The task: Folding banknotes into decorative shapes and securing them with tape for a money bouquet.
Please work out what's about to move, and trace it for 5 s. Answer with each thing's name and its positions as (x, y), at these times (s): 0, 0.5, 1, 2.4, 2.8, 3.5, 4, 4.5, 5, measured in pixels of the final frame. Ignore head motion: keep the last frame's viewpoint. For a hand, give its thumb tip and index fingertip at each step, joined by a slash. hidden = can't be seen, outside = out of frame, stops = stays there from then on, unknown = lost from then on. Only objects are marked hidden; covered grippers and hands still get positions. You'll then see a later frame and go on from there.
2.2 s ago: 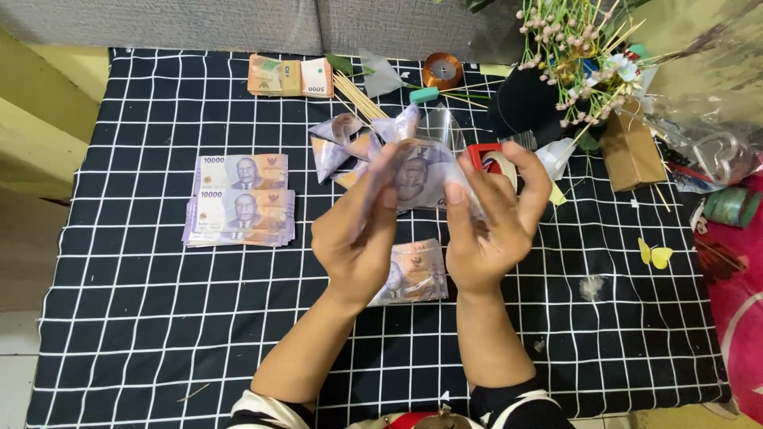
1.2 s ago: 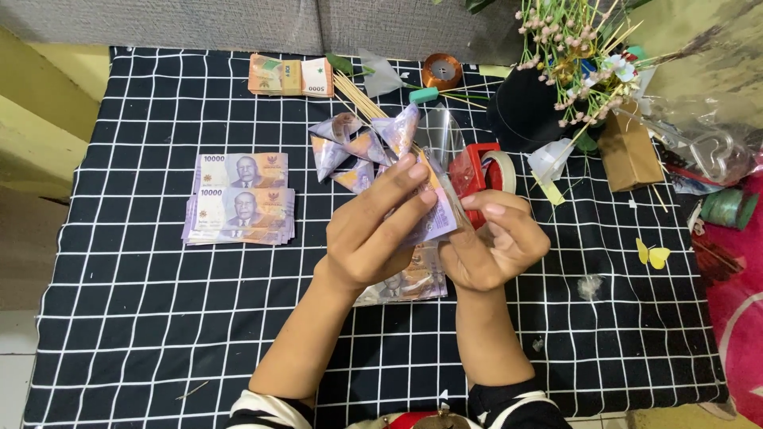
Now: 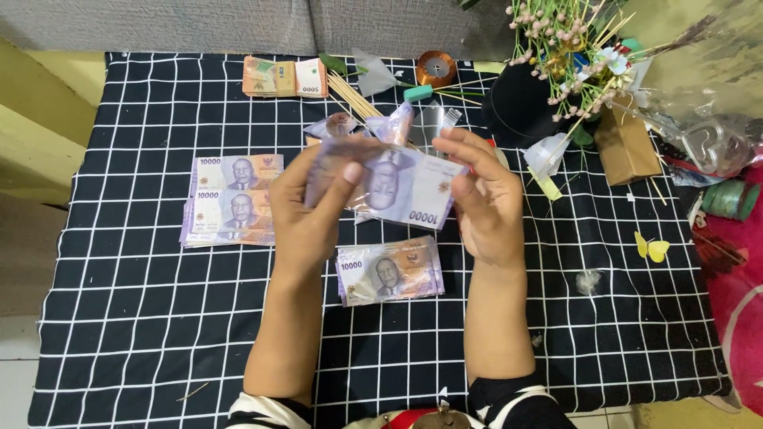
purple 10000 rupiah banknote: (387, 182) (393, 173) (416, 191) (428, 192) (402, 201) (429, 210) (433, 210) (435, 206) (468, 174)
left hand: (363, 165)/(363, 140) (365, 175)/(360, 154) (393, 194)/(415, 185) (410, 193)/(436, 184) (376, 207)/(401, 197) (401, 229)/(425, 222) (407, 233)/(435, 225) (413, 234)/(439, 221) (360, 244)/(392, 248)
right hand: (454, 178)/(441, 141) (429, 180)/(440, 158) (440, 194)/(424, 195) (447, 191)/(451, 190) (416, 203)/(414, 189) (432, 255)/(463, 218) (434, 243)/(455, 226) (435, 222)/(455, 217) (483, 187)/(494, 189)

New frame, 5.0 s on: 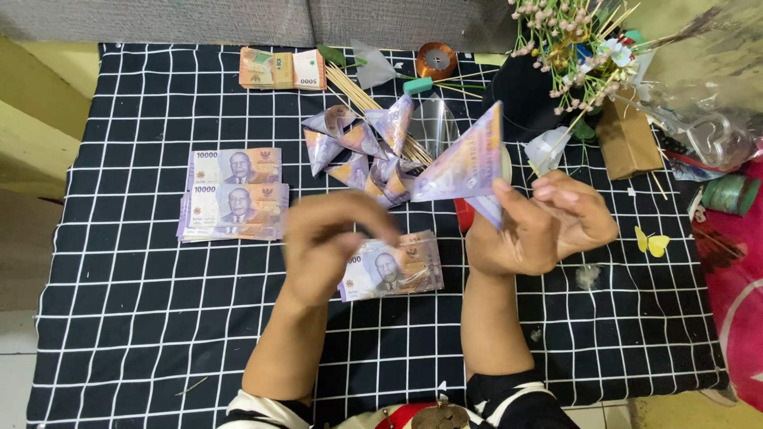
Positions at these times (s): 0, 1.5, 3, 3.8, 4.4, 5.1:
purple 10000 rupiah banknote: (470, 167) (400, 178) (390, 151) (448, 154) (384, 121) (388, 137)
left hand: (360, 239)/(393, 243) (403, 201)/(405, 182) (379, 166)/(398, 158) (408, 191)/(418, 172) (363, 151)/(363, 131) (278, 126)/(279, 115)
right hand: (485, 180)/(496, 183) (440, 216)/(495, 147) (426, 181)/(412, 150) (493, 158)/(469, 152) (513, 150)/(540, 110) (592, 164)/(590, 144)

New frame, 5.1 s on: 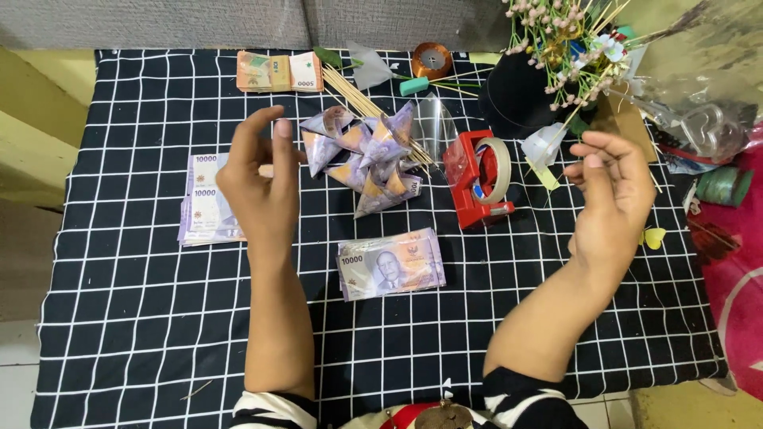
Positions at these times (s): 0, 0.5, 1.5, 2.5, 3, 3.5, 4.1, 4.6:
left hand: (283, 124)/(283, 113) (264, 123)/(272, 110) (278, 120)/(286, 110) (276, 119)/(286, 111) (279, 121)/(289, 112) (279, 120)/(290, 111) (275, 121)/(285, 111) (273, 123)/(284, 117)
right hand: (591, 157)/(589, 138) (490, 207)/(510, 199) (497, 206)/(516, 186) (504, 224)/(499, 197) (498, 234)/(494, 205) (495, 224)/(523, 202) (497, 238)/(530, 213) (425, 270)/(446, 266)

